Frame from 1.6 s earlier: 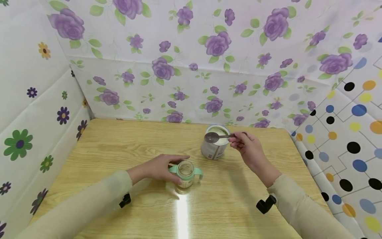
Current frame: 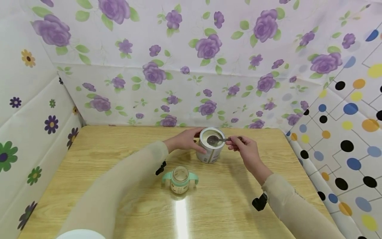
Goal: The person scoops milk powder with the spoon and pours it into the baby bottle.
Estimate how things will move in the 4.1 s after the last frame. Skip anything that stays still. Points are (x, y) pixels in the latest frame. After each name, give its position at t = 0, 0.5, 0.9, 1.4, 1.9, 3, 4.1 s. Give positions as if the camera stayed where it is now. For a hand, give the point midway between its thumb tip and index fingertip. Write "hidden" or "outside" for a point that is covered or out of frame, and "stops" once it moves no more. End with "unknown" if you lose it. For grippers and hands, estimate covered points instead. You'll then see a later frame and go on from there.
right hand: (227, 136) (227, 135) (222, 138) (217, 139) (219, 139) (227, 137) (228, 137)

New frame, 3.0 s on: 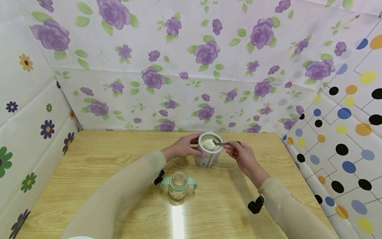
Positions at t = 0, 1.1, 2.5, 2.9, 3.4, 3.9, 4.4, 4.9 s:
left hand: (204, 143) (204, 143) (204, 143) (199, 142) (182, 146) (174, 166) (177, 176) (178, 179)

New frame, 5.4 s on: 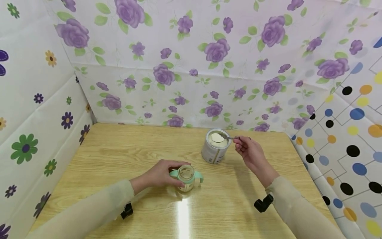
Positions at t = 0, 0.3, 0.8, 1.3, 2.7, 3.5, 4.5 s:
metal spoon: (228, 138) (220, 142) (205, 156) (201, 161) (195, 165) (194, 166) (194, 169)
right hand: (234, 136) (227, 139) (212, 151) (209, 155) (197, 157) (196, 159) (197, 164)

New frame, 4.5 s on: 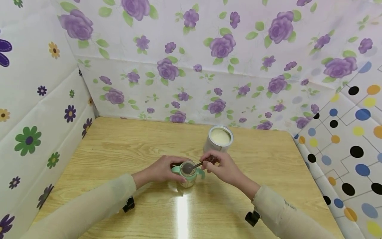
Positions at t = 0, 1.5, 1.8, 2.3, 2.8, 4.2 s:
metal spoon: (196, 166) (225, 140) (230, 134) (232, 134) (232, 136) (225, 130)
left hand: (188, 169) (188, 169) (188, 169) (187, 155) (197, 138) (213, 138)
right hand: (200, 161) (231, 136) (235, 131) (235, 131) (233, 134) (226, 126)

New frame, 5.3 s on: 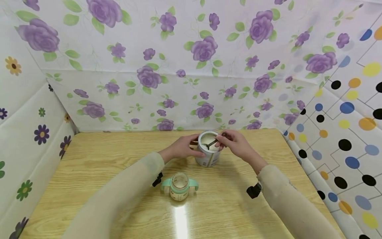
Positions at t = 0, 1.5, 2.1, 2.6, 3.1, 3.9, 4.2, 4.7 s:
metal spoon: (213, 143) (222, 141) stops
left hand: (203, 144) (206, 142) (206, 142) (198, 140) (185, 149) (179, 177) (180, 181) (182, 181)
right hand: (214, 138) (229, 138) stops

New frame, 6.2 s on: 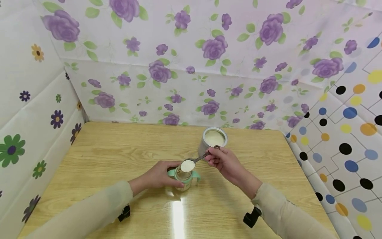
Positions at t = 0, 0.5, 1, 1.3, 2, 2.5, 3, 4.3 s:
metal spoon: (199, 159) (197, 161) (193, 164) (192, 164) (190, 168) (192, 168) (193, 167) (222, 139)
right hand: (205, 150) (202, 152) (196, 155) (195, 156) (193, 161) (195, 162) (197, 161) (227, 134)

